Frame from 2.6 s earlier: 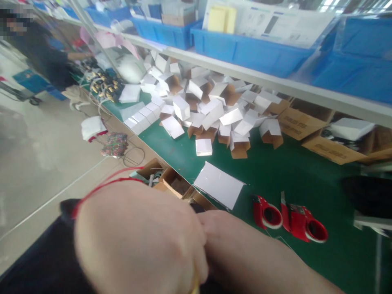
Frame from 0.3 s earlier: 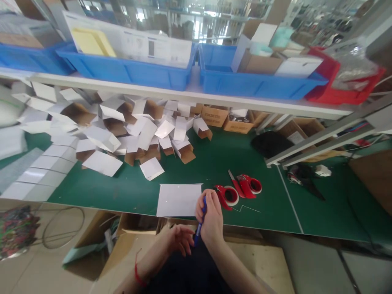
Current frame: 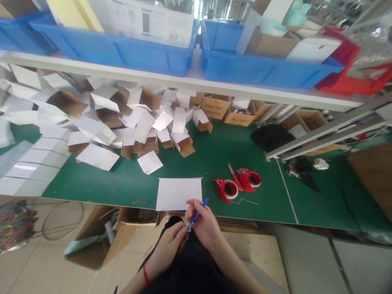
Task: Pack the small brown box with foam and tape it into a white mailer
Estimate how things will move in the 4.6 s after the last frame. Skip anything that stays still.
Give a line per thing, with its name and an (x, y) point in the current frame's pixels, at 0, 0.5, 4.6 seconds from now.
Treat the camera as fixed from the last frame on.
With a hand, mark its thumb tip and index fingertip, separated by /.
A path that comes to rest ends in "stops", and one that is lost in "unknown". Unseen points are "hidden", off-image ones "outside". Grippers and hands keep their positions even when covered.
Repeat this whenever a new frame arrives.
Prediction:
blue pen: (197, 216) (193, 212) (184, 190)
right hand: (194, 203)/(189, 205) (190, 199)/(183, 221) (177, 188)/(178, 188)

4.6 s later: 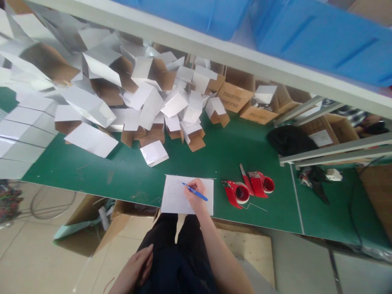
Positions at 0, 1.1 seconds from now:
blue pen: (195, 192) (230, 230)
right hand: (186, 188)/(188, 189) (229, 238)/(217, 228)

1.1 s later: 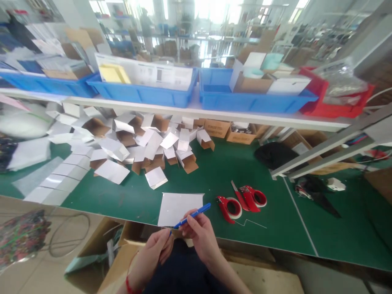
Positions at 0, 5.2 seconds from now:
white printed box: (181, 210) (182, 189)
left hand: (170, 227)/(164, 250) (144, 186)/(159, 185)
right hand: (188, 216)/(187, 217) (213, 191)/(196, 191)

